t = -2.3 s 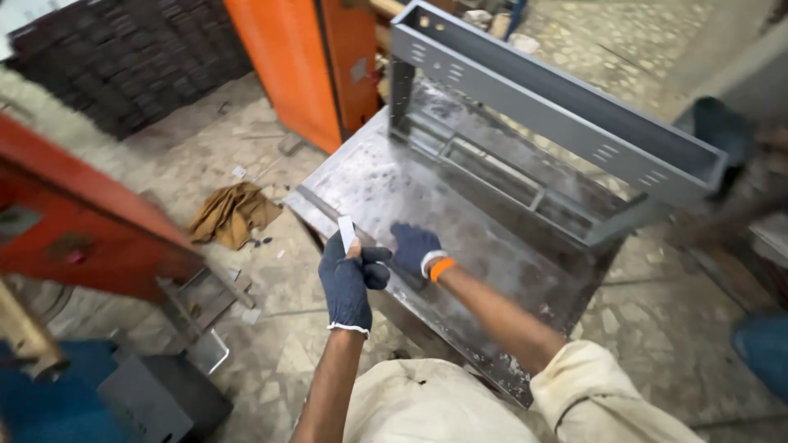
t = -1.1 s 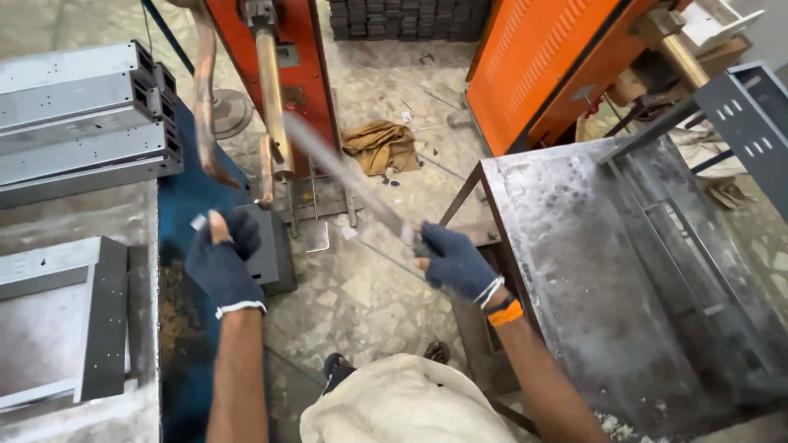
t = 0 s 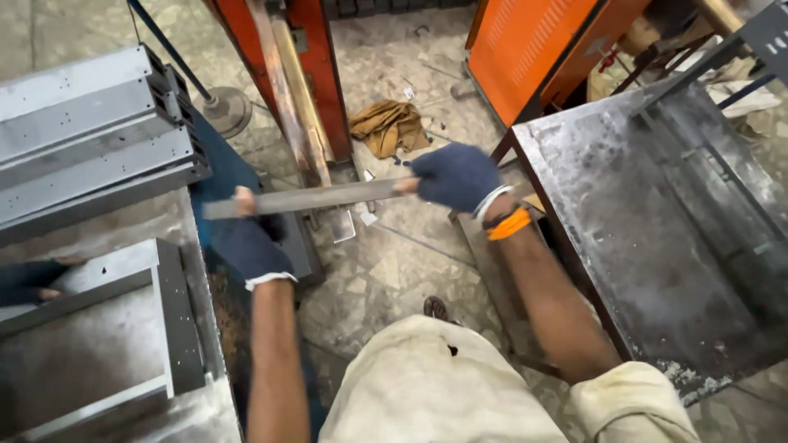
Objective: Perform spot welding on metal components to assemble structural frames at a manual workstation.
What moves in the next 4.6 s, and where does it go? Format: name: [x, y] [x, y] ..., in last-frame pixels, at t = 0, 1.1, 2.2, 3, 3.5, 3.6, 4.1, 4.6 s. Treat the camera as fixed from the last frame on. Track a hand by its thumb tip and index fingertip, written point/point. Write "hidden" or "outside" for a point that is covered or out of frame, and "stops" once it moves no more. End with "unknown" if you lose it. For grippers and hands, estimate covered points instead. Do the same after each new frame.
flat metal file with dark handle: [339, 194] [371, 178] [363, 183] [327, 202] [311, 209] [317, 208] [339, 189] [352, 183]
small metal tab: hidden hidden hidden hidden [221, 214] [223, 214] [249, 197] [264, 186]
left hand: [241, 190]/[244, 196] [268, 197]/[282, 216] [251, 201]/[269, 220] [221, 212]/[241, 224] [208, 220]/[227, 216] [207, 213]/[234, 215] [232, 195]/[250, 200] [243, 185]/[264, 187]
right hand: [399, 188]/[426, 185] [421, 158]/[439, 151] [408, 157]/[441, 153] [372, 177]/[408, 173] [366, 190]/[400, 184] [382, 209]/[404, 183] [433, 169]/[438, 156] [449, 166]/[458, 145]

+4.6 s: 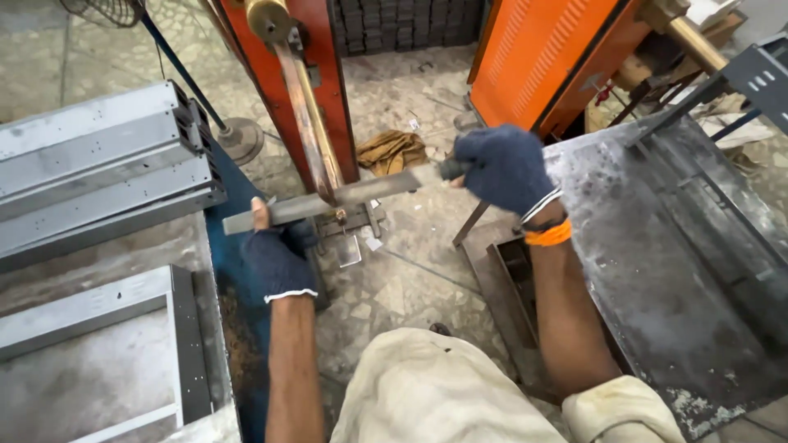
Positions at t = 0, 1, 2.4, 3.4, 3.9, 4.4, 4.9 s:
flat metal file with dark handle: [357, 193] [501, 321] [562, 199] [575, 216] stops
grey rectangular sheet-metal frame: [92, 363] [92, 363] [92, 363] [92, 363] [32, 365] [69, 373] [191, 367]
small metal tab: [271, 202] hidden hidden [225, 313] hidden hidden hidden
left hand: [251, 200]/[270, 202] [406, 296]/[415, 300] [440, 248]/[443, 247] [251, 309]/[252, 302] [187, 335]/[175, 329] [213, 348]/[196, 344] [316, 353]/[297, 349]
right hand: [446, 180]/[454, 161] [515, 350]/[531, 333] [573, 222]/[581, 219] [374, 318]/[371, 295] [336, 313]/[338, 297] [355, 325]/[355, 306] [352, 321]/[354, 320]

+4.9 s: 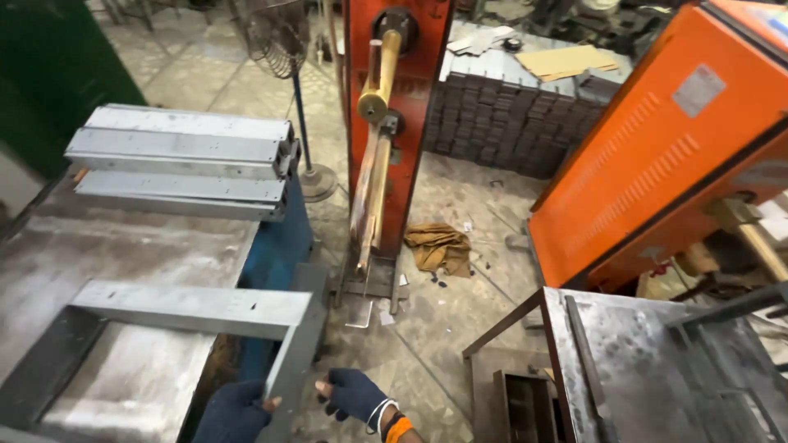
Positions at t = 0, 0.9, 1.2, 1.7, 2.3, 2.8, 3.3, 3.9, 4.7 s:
grey rectangular sheet-metal frame: [160, 363] [409, 425] [435, 418] [400, 377] [375, 320] [353, 307] [366, 311] [369, 304] [368, 313]
left hand: [274, 405]/[260, 392] [405, 422]/[398, 403] [412, 421]/[412, 412] [389, 380]/[390, 369] [387, 360]/[396, 330] [308, 307]/[326, 302] [327, 251]/[334, 242] [335, 248]/[346, 230] [361, 261]/[356, 233]
right hand: [321, 388]/[324, 387] [433, 371]/[398, 346] [431, 365]/[394, 342] [403, 304]/[401, 312] [382, 308]/[420, 273] [362, 325]/[402, 265] [357, 313]/[402, 263] [360, 313]/[401, 259] [355, 306]/[403, 262]

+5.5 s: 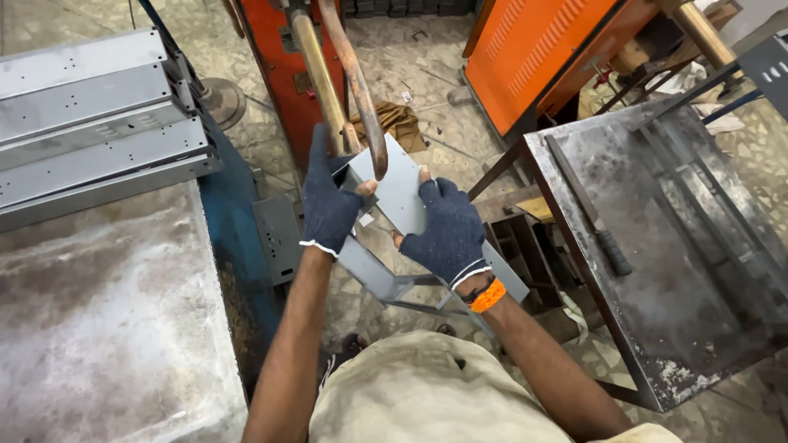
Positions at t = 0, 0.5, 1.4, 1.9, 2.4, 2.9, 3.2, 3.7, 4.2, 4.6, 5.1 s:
grey rectangular sheet-metal frame: [419, 236] [421, 237] [422, 245] [429, 238] [437, 239] [440, 246] [443, 243] [449, 235] [450, 239] stops
left hand: [375, 183]/[326, 130] [370, 184]/[339, 144] [374, 184]/[356, 161] [376, 187]/[359, 164] [374, 191]/[357, 167] [393, 229]/[356, 177] [388, 214]/[345, 185] [397, 212]/[354, 183] [393, 217]/[354, 186] [398, 221]/[365, 176] [389, 216]/[361, 179]

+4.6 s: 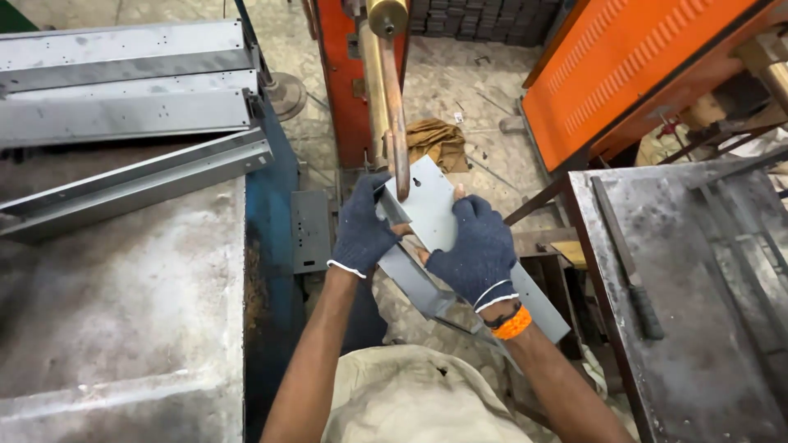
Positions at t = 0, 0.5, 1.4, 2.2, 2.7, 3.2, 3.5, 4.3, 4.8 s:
left hand: [417, 227]/[392, 178] [410, 220]/[389, 180] [420, 217]/[388, 179] [422, 217]/[388, 180] [400, 203]/[382, 174] [410, 222]/[366, 163] [409, 221]/[375, 167] [404, 213]/[383, 174] [408, 214]/[377, 178]
right hand: [422, 249]/[461, 186] [422, 251]/[461, 185] [420, 251]/[457, 189] [421, 248]/[461, 188] [420, 245]/[460, 185] [417, 248]/[459, 186] [416, 246]/[459, 187] [413, 235]/[454, 176] [414, 234]/[452, 177]

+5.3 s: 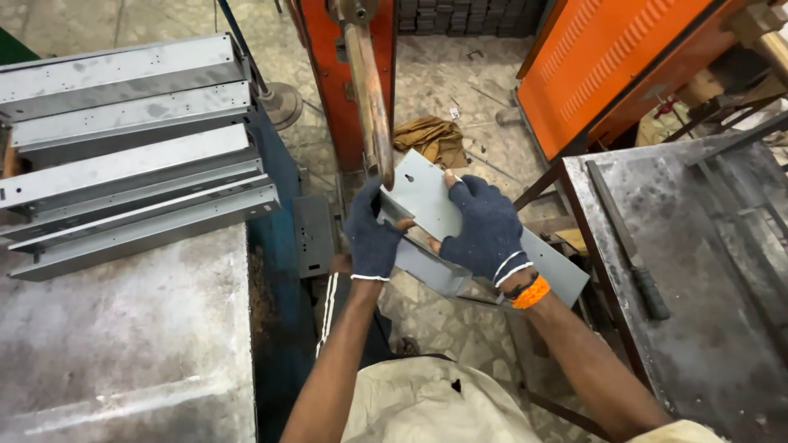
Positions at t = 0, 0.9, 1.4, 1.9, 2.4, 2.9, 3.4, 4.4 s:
grey rectangular sheet-metal frame: [468, 236] [476, 224] [463, 232] [447, 241] [467, 238] [459, 247] [455, 245] [454, 260]
left hand: [417, 217]/[379, 179] [427, 216]/[383, 187] [417, 217]/[376, 185] [416, 220]/[384, 181] [413, 219]/[383, 179] [411, 220]/[385, 174] [410, 220]/[387, 171] [402, 226]/[386, 178]
right hand: [432, 241]/[448, 170] [450, 230]/[449, 161] [436, 235]/[442, 168] [431, 241]/[449, 182] [429, 241]/[450, 175] [424, 238]/[451, 177] [423, 239]/[454, 182] [422, 247]/[454, 191]

